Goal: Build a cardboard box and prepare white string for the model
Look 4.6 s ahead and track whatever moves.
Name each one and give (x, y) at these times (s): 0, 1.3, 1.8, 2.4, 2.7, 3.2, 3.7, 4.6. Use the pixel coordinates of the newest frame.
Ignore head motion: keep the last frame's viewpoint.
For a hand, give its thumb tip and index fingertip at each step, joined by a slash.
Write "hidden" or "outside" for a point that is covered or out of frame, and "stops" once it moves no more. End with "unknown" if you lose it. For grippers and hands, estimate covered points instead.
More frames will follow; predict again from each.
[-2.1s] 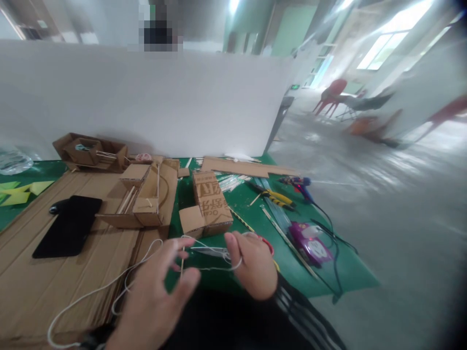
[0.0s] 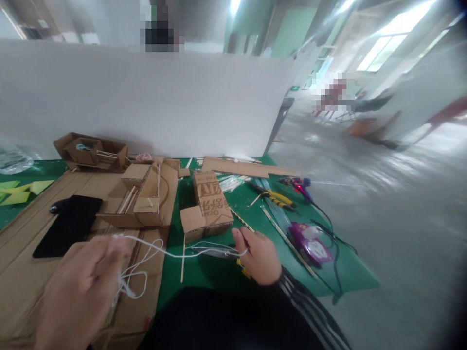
white string: (197, 254) (196, 252) (213, 266) (217, 260) (218, 258) (229, 259) (221, 258) (220, 274)
right hand: (234, 231)/(237, 243) (254, 228)/(255, 219) (228, 256)/(217, 244) (219, 257)/(215, 249) (230, 266)/(223, 255) (237, 257)/(234, 262) (238, 254)/(229, 255) (225, 263)/(224, 271)

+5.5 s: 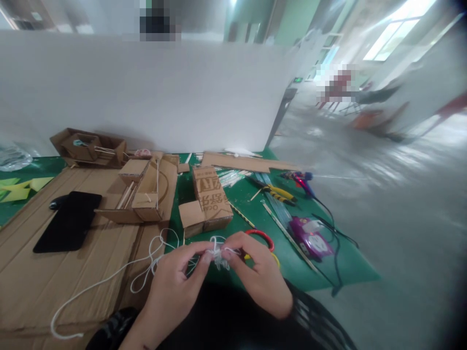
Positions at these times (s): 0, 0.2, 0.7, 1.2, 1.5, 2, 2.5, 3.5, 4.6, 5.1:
white string: (218, 256) (219, 253) (215, 242) (211, 254) (215, 249) (211, 245) (209, 256) (218, 263) (215, 252) (203, 265)
left hand: (210, 252)/(215, 246) (208, 250)/(210, 252) (191, 245)/(192, 247) (200, 250)/(201, 253) (196, 249)/(196, 253) (193, 250)/(193, 250) (194, 253)/(194, 248) (207, 261)/(209, 264) (186, 254)/(187, 262) (216, 259)/(214, 258)
right hand: (223, 249)/(222, 256) (230, 244)/(229, 251) (273, 217)/(272, 221) (217, 253)/(209, 254) (233, 241)/(227, 244) (261, 219)/(258, 214) (218, 253)/(211, 259) (221, 264)/(213, 250) (254, 224)/(252, 232) (222, 248)/(222, 256)

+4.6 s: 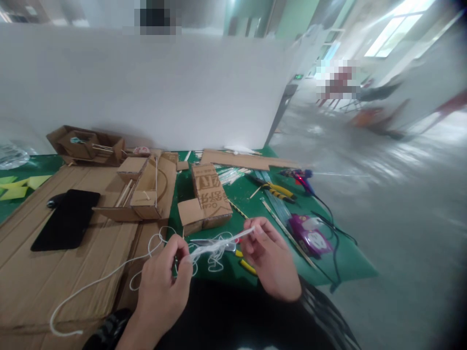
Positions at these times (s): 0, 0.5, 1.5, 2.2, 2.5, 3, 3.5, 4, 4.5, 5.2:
white string: (214, 250) (202, 262) (212, 256) (212, 255) (209, 253) (198, 261) (218, 252) (217, 255) (212, 263) (212, 258)
left hand: (185, 251)/(186, 260) (215, 257)/(213, 256) (205, 256)/(206, 262) (206, 252)/(204, 255) (197, 248)/(197, 248) (162, 240)/(160, 243) (214, 259)/(215, 252) (213, 259)/(212, 263) (201, 254)/(202, 265) (214, 262)/(212, 245)
right hand: (254, 222)/(251, 229) (221, 245)/(222, 254) (215, 260)/(212, 254) (210, 263)/(213, 265) (218, 252)/(221, 259) (234, 239)/(236, 247) (224, 254)/(225, 262) (220, 262)/(221, 269) (225, 260)/(226, 269) (235, 246)/(235, 254)

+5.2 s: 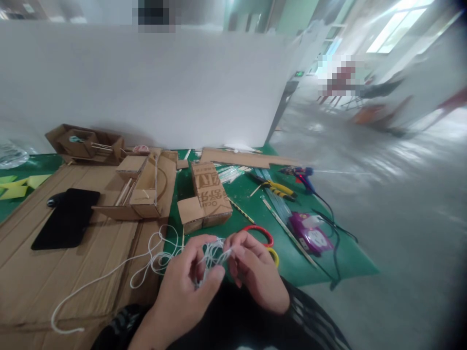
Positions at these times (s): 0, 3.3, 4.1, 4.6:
white string: (212, 256) (174, 260) (262, 226) (263, 221)
left hand: (214, 260)/(212, 243) (158, 231)/(169, 236) (151, 244)/(153, 256) unknown

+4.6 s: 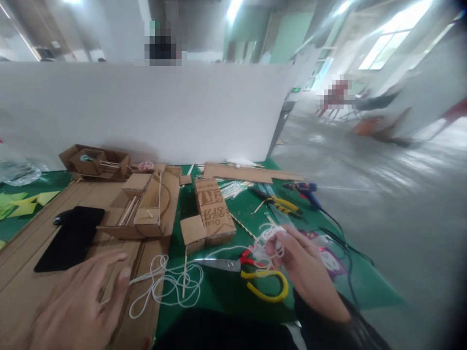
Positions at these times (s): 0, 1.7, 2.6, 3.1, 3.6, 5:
white string: (267, 245) (266, 248) (237, 265) (259, 249) (256, 254) (234, 260)
right hand: (274, 230)/(272, 243) (272, 230)/(273, 245) (244, 245)/(247, 266) (268, 235)/(273, 252) (264, 238)/(268, 257) (244, 244)/(236, 256)

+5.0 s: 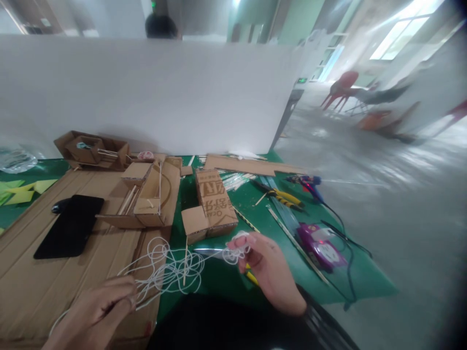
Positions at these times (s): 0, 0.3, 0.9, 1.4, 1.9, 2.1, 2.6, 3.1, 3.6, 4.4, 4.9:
white string: (236, 251) (238, 250) (219, 266) (223, 262) (227, 268) (231, 265) (246, 261) (243, 261) (244, 262) (217, 257) (214, 256)
right hand: (247, 235)/(239, 247) (251, 235)/(245, 249) (228, 245)/(231, 266) (226, 245)/(228, 255) (226, 246)/(221, 250) (229, 243)/(224, 248) (243, 243)/(240, 248) (249, 247)/(252, 255) (245, 246)/(246, 253) (221, 267)/(218, 248) (229, 250)/(230, 254)

